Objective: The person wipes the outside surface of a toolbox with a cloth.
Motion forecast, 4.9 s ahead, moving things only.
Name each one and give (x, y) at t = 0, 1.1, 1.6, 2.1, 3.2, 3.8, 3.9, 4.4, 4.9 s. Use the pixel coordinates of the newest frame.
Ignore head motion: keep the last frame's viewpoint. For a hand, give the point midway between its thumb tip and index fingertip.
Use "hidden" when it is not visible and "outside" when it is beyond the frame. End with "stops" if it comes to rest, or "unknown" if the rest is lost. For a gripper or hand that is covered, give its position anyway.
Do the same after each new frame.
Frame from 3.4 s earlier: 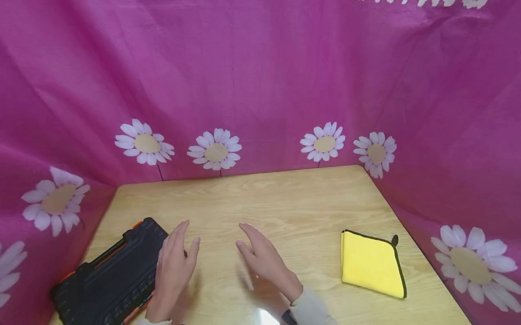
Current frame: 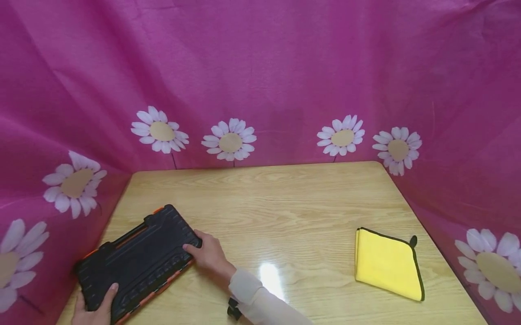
black plastic toolbox with orange latches: (138, 264) (175, 242) (191, 235) (211, 231) (253, 228) (266, 231) (267, 233) (269, 237) (270, 238)
left hand: (104, 284) (139, 252) (155, 243) (175, 237) unknown
right hand: (195, 234) (227, 223) (241, 220) (261, 221) (299, 228) (312, 234) (313, 236) (315, 239) (315, 241)

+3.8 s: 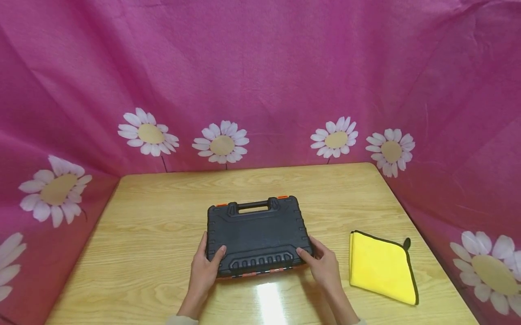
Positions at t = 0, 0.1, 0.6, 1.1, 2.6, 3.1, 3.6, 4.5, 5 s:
yellow cloth with black trim: (382, 267) (382, 267) (382, 267) (382, 267) (381, 266) (379, 262) (348, 248) (284, 210) (250, 210)
right hand: (306, 238) (307, 240) (309, 243) (309, 245) (352, 260) (355, 251) (345, 236) (280, 206) (243, 207)

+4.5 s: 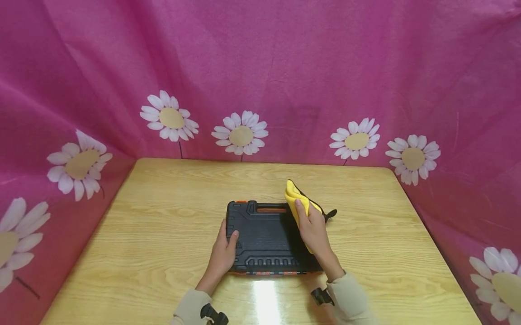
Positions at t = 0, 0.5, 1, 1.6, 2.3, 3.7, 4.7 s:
yellow cloth with black trim: (303, 207) (268, 204) (250, 219) (251, 219) (263, 219) (312, 219) (275, 222)
right hand: (297, 203) (259, 201) (230, 214) (228, 220) (242, 223) (291, 218) (254, 225)

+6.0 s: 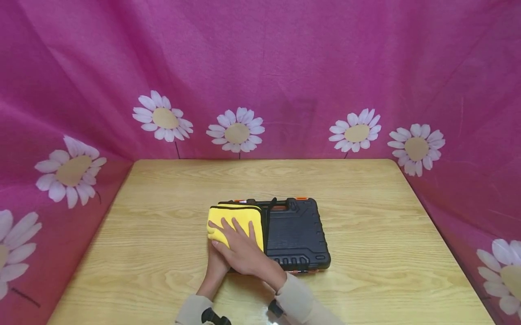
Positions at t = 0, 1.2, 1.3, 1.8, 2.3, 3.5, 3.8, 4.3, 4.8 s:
yellow cloth with black trim: (237, 230) (249, 230) (251, 229) (268, 229) (285, 229) (317, 230) (316, 231) (286, 237) (250, 250)
right hand: (217, 228) (229, 231) (231, 232) unknown

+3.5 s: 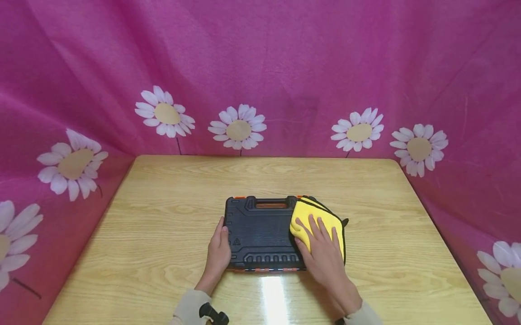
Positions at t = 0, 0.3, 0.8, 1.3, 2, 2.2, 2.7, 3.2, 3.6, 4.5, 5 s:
yellow cloth with black trim: (317, 228) (316, 230) (286, 235) (250, 247) (276, 244) (289, 241) (312, 239) (313, 228) (306, 205) (263, 195) (248, 195)
right hand: (298, 226) (298, 226) (268, 232) (232, 253) (258, 248) (270, 246) (292, 243) (308, 229) (302, 194) (252, 184) (232, 194)

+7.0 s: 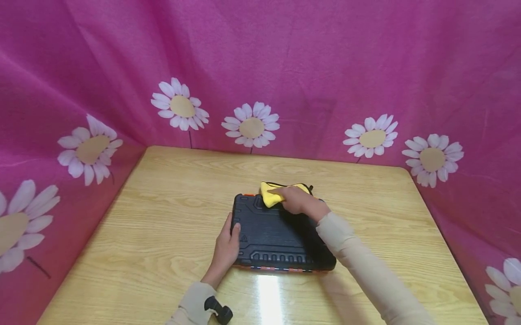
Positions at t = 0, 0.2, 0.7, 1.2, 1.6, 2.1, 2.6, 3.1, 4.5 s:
yellow cloth with black trim: (284, 194) (292, 195) (309, 195) (319, 198) (323, 203) (327, 207) (330, 213) (333, 220) (339, 246)
right hand: (279, 194) (287, 195) (305, 194) (315, 193) (322, 193) (326, 197) (329, 202) (330, 210) (336, 237)

